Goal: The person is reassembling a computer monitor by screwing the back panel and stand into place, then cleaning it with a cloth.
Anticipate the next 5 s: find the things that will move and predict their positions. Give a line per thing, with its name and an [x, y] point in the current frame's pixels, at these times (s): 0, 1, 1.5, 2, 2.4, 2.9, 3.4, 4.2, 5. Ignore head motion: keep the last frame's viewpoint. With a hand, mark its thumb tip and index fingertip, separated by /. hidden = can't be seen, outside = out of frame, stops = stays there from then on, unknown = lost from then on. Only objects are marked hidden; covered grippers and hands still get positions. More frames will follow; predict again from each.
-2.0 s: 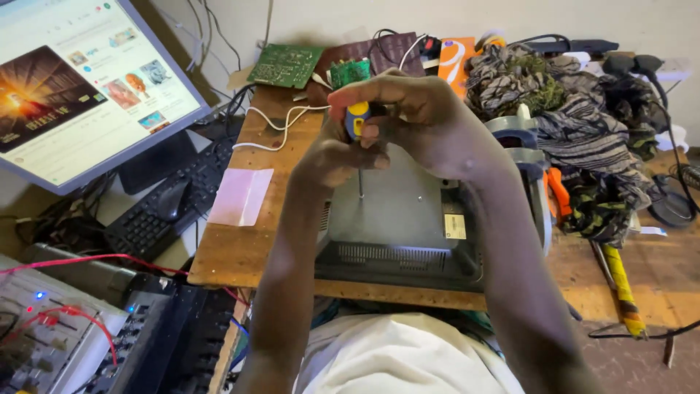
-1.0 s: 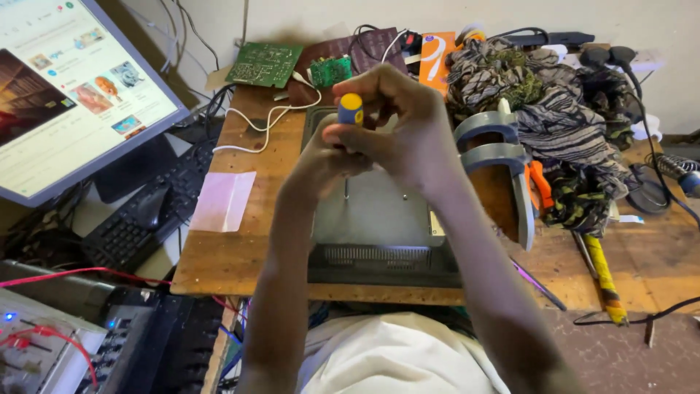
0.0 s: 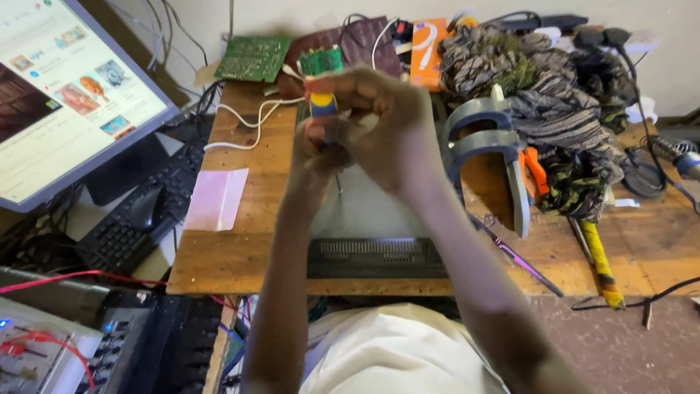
blue and yellow screwdriver: [325, 114] [459, 155] [501, 228] [558, 223] stops
black monitor with stand: [370, 199] [370, 199] [370, 199] [370, 199] [370, 199] [376, 184] [368, 175] [361, 164] [317, 79]
left hand: [355, 155]/[331, 144] [385, 182]/[377, 181] [435, 197]/[411, 164] [436, 199]/[426, 179] [403, 186]/[387, 159] [310, 181]/[290, 178] [310, 169]/[293, 169] [256, 164]/[257, 139] [138, 118]/[82, 84]
right hand: [310, 121]/[312, 79] [461, 151]/[476, 134] [507, 238]/[504, 223] [550, 232]/[550, 223] [534, 198]/[538, 179] [554, 142]/[569, 121] [426, 154]/[457, 133] [447, 145]/[465, 106] [431, 95]/[439, 73]

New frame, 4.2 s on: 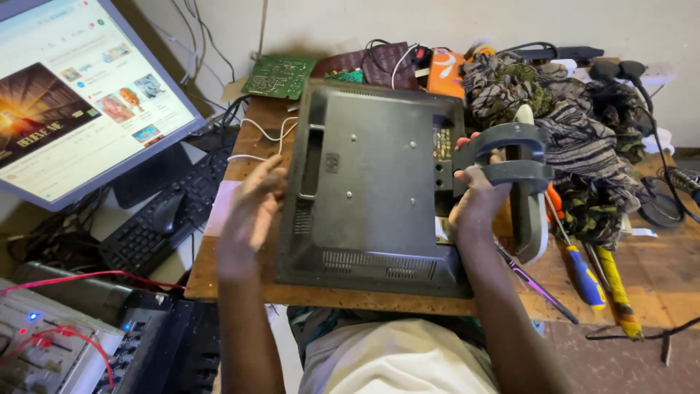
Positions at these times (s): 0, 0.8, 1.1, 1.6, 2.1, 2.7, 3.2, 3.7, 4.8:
black monitor with stand: [377, 184] [342, 109] [342, 107] [374, 92] [401, 73] [460, 76] [416, 75] [390, 84] [394, 72]
striped patterned cloth: [563, 131] [563, 131] [563, 131] [563, 131] [563, 131] [563, 131] [563, 131] [563, 131] [608, 43]
left hand: [277, 181]/[278, 157] [186, 138]/[134, 105] [257, 107]/[239, 88] [316, 47]/[306, 70] [356, 36]/[333, 59] [354, 114]/[308, 93] [293, 48]/[293, 71] [303, 100]/[271, 95] [302, 149]/[310, 167]
right hand: [459, 168]/[478, 133] [445, 122]/[453, 102] [442, 131]/[452, 110] [441, 153]/[470, 128] [435, 141]/[441, 154] [431, 173]/[386, 179] [430, 173]/[378, 182] [413, 184]/[387, 213] [668, 23]/[666, 37]

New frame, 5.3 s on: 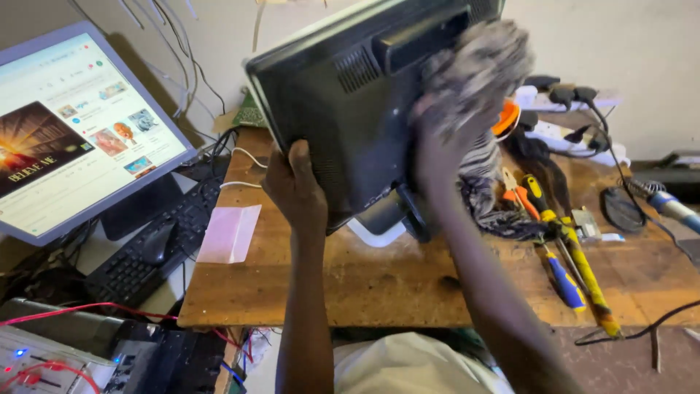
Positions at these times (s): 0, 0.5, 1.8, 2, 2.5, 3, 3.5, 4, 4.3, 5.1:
black monitor with stand: [372, 115] [378, 83] [361, 118] [356, 120] [372, 108] [373, 117] [369, 105] [347, 96] [342, 95] [339, 92]
striped patterned cloth: [481, 93] [405, 157] [505, 71] [490, 52] [434, 185] [462, 202] [453, 195] [443, 233] [441, 222] [456, 108]
left hand: [292, 146]/[305, 163] [288, 144]/[301, 166] [286, 147]/[294, 174] [287, 146]/[297, 171] [282, 143]/[298, 165] [279, 142]/[295, 166] [275, 132]/[294, 161] [241, 97]/[271, 128] stops
right hand: [431, 105]/[501, 107] [360, 176]/[387, 152] [446, 9]/outside [418, 32]/outside [376, 196]/[386, 210] [417, 213]/[426, 215] [437, 212]/[443, 198] [460, 199]/[481, 188] [475, 194]/[501, 190] [408, 123]/[416, 122]

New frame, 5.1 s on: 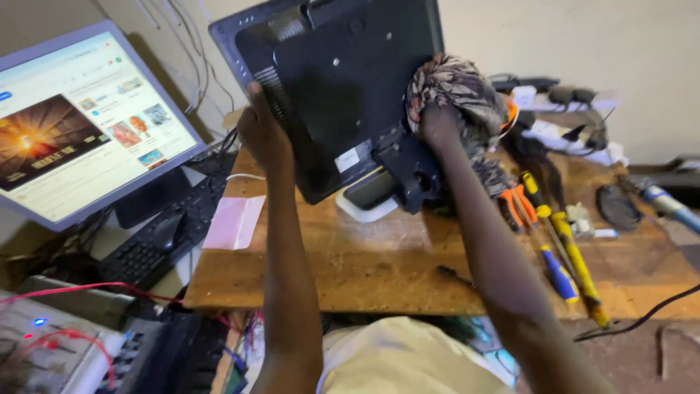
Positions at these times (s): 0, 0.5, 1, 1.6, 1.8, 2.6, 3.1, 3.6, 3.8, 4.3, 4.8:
black monitor with stand: [341, 88] [351, 95] [353, 96] [351, 93] [352, 97] [366, 105] [366, 119] [364, 126] [364, 124] [394, 124] [405, 131]
striped patterned cloth: [457, 104] [439, 134] [437, 141] [428, 149] [431, 141] [456, 178] [466, 138] [493, 142] [467, 182] [509, 156] [574, 115]
left hand: [249, 90]/[276, 121] [255, 92]/[277, 123] [258, 95]/[279, 124] [261, 97]/[282, 129] [263, 99]/[284, 129] [277, 113]/[293, 134] [340, 148]/[330, 175] [377, 188]/[349, 155] [376, 198]/[356, 165] [462, 218]/[415, 162] [310, 134]/[292, 123]
right hand: [410, 120]/[419, 120] [400, 182]/[404, 171] [417, 159]/[406, 155] [416, 162]/[409, 157] [436, 143]/[427, 141] [417, 195]/[427, 204] [440, 133]/[448, 135] [489, 127]/[507, 115] [447, 210]/[453, 210] [453, 175]/[453, 166] [546, 108]/[559, 86]

